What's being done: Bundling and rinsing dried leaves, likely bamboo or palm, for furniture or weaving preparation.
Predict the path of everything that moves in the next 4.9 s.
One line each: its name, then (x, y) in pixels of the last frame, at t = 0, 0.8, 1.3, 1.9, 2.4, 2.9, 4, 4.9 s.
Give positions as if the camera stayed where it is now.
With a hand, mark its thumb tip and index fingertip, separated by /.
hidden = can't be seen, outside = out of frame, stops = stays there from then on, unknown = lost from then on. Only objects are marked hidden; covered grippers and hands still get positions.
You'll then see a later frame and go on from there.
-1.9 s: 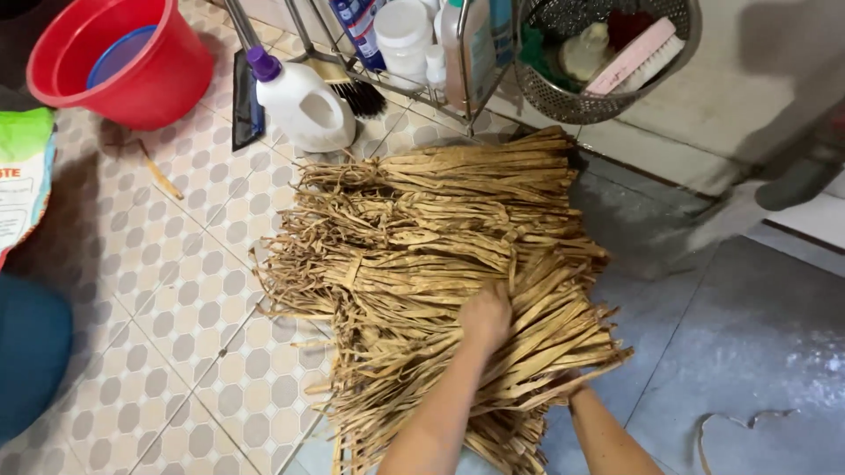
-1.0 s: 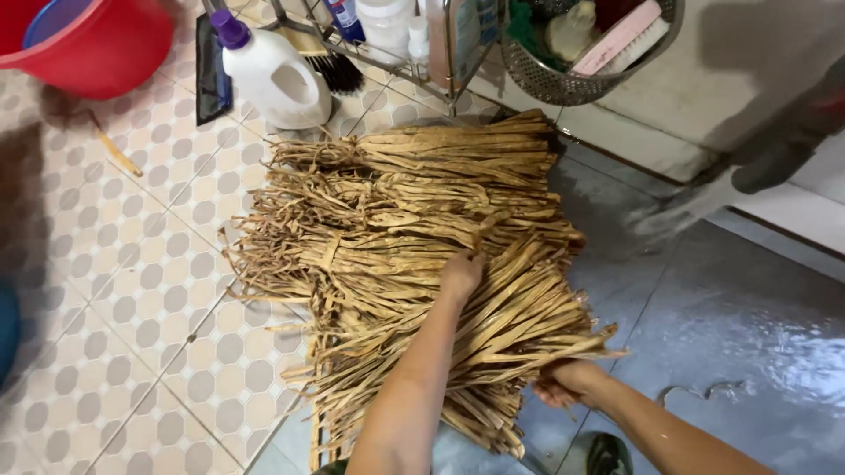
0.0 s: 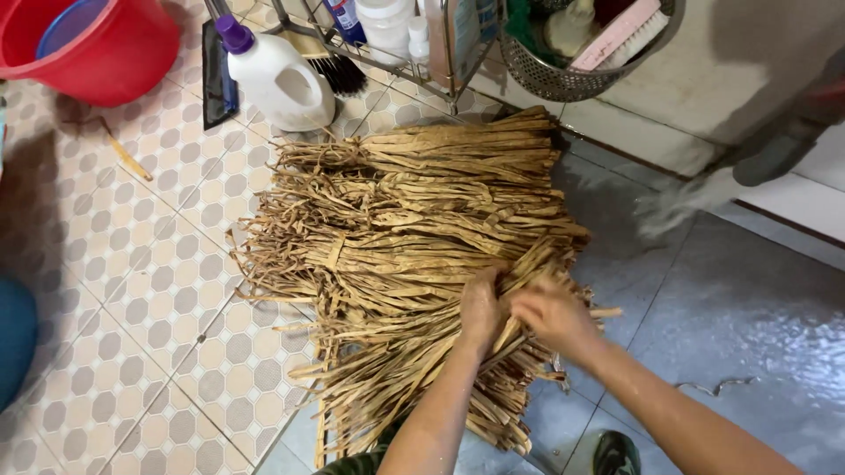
red valve handle: (833, 92) outside outside (833, 63) stops
left hand: (521, 294)/(503, 265) (512, 288)/(508, 290) (512, 286)/(504, 285) (499, 284)/(495, 289) (529, 326)/(507, 285) (511, 304)/(506, 292) (515, 314)/(509, 303) (504, 309)/(504, 309)

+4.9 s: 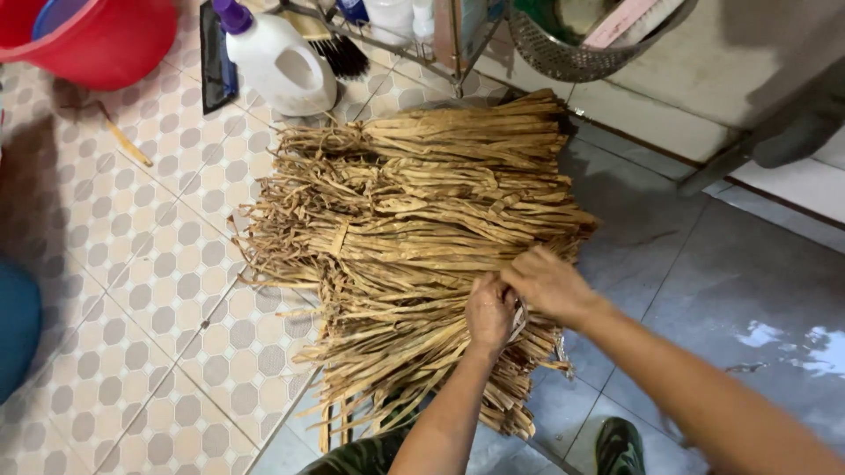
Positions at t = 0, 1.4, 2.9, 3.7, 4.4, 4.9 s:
bundle of dried leaves: (449, 330) (453, 324) (449, 331) (454, 318) (666, 337) outside
left hand: (509, 291)/(508, 290) (515, 291)/(517, 282) (512, 303)/(509, 291) (520, 328)/(502, 303) (388, 163)/(396, 144) (355, 169)/(364, 144)
right hand: (527, 287)/(505, 277) (514, 294)/(516, 305) (522, 297)/(526, 296) (547, 320)/(524, 257) outside/(830, 350) outside

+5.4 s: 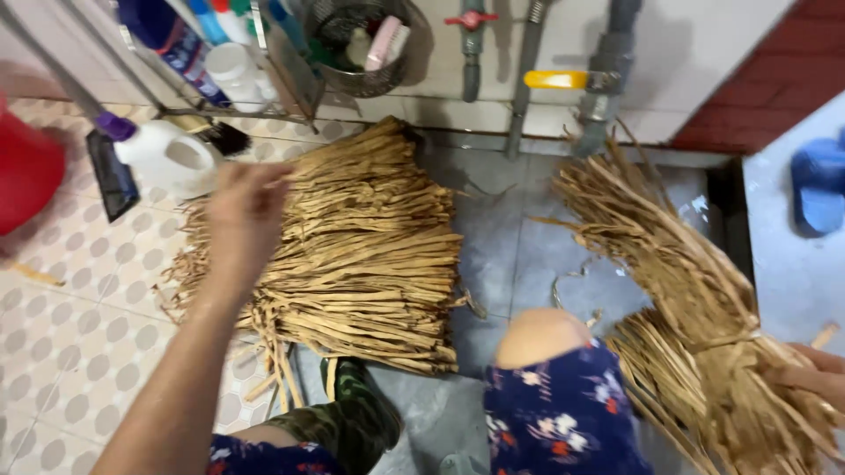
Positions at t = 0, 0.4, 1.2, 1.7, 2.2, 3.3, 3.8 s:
bundle of dried leaves: (687, 290) (539, 213) (450, 187) (465, 189) (470, 178) (449, 202) (471, 211)
red valve handle: (470, 20) (470, 20) (490, 20) (461, 43) stops
left hand: (290, 187)/(295, 172) (442, 277)/(434, 261) (428, 197)/(443, 191) (433, 189)/(457, 183) (447, 187)/(456, 182) (421, 199)/(442, 181) (444, 181)/(458, 190)
right hand: (787, 362)/(788, 348) (597, 261)/(598, 245) (491, 27)/outside (492, 167)/(494, 162) (488, 168)/(483, 155) (426, 216)/(437, 179) (494, 187)/(494, 187)

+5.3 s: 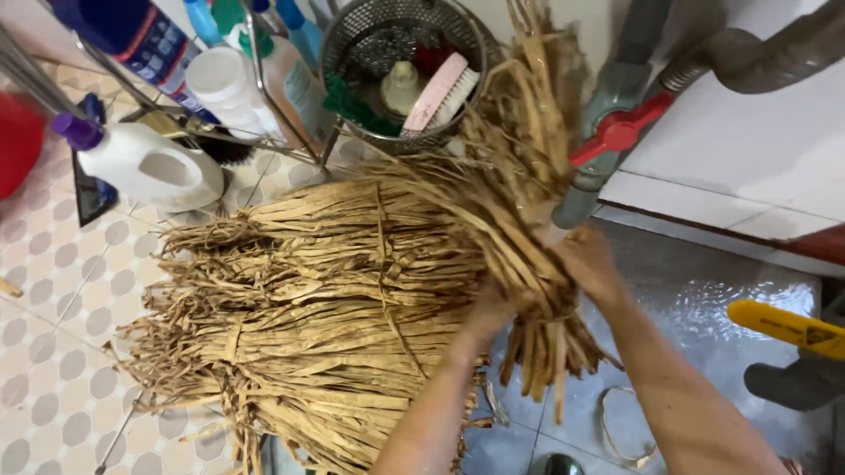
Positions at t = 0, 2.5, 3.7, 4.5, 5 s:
bundle of dried leaves: (304, 346) (317, 324) (275, 344) (425, 359) (447, 303)
left hand: (523, 282)/(506, 252) (248, 323)/(240, 333) (306, 336)/(274, 275) (429, 253)/(424, 211) (466, 241)/(456, 218)
right hand: (536, 234)/(540, 229) (609, 301)/(607, 283) (394, 310)/(385, 241) (477, 275)/(474, 234) (495, 256)/(489, 244)

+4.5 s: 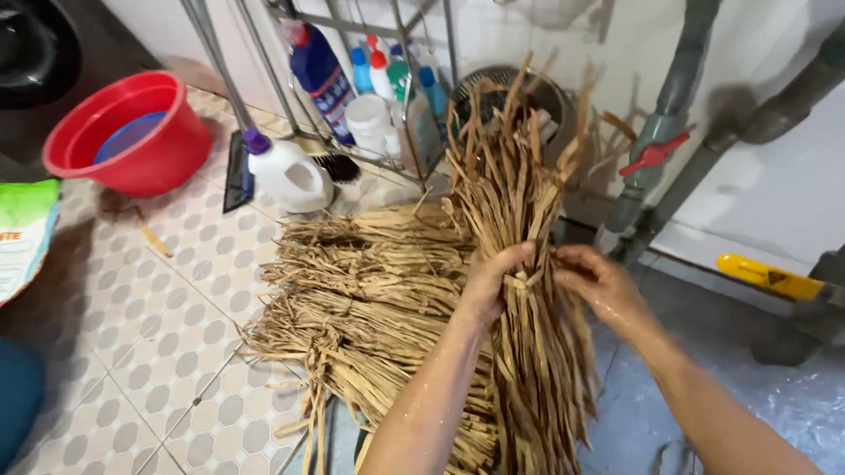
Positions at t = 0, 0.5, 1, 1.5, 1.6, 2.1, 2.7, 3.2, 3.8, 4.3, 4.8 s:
bundle of dried leaves: (526, 303) (537, 300) (537, 297) (536, 298) (535, 300) (530, 302) (530, 301) (547, 310) (548, 300) (535, 308) (551, 319)
left hand: (527, 248)/(519, 228) (547, 258)/(539, 242) (550, 251)/(543, 238) (546, 251)/(542, 244) (545, 251)/(540, 243) (540, 249)/(529, 242) (532, 248)/(524, 246) (545, 262)/(534, 258) (565, 299)/(569, 272) (532, 298)/(543, 275) (533, 286)/(539, 279)
right hand: (555, 283)/(554, 254) (565, 282)/(560, 273) (557, 281)/(557, 275) (571, 276)/(571, 268) (566, 280)/(565, 274) (567, 282)/(563, 269) (587, 287)/(579, 288) (568, 295)/(556, 278) (562, 281)/(562, 276) (557, 284)/(560, 283) (556, 303)/(550, 316)

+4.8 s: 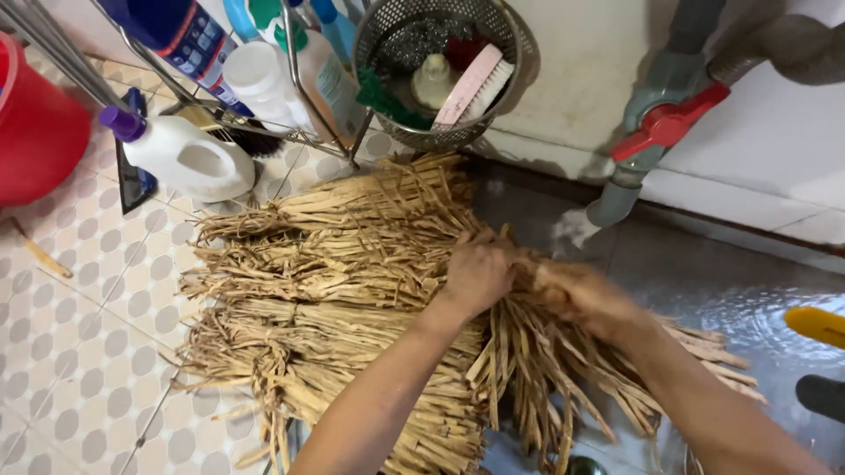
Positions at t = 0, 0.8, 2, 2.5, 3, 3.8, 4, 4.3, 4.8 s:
bundle of dried leaves: (541, 297) (543, 306) (556, 333) (557, 351) (557, 351) (558, 350) (557, 347) (558, 350) (545, 353)
left hand: (516, 263)/(523, 252) (503, 270)/(520, 261) (497, 314)/(496, 281) (486, 325)/(481, 319) (479, 330)/(474, 319) (498, 325)/(480, 318) (498, 321)/(481, 314) (496, 323)/(482, 321) (471, 334)/(474, 331)
right hand: (545, 274)/(540, 288) (533, 267)/(534, 277) (505, 284)/(513, 289) (513, 326)/(511, 316) (506, 328)/(507, 317) (502, 322)/(510, 314) (501, 318)/(509, 308) (506, 328)/(507, 319) (488, 338)/(503, 332)

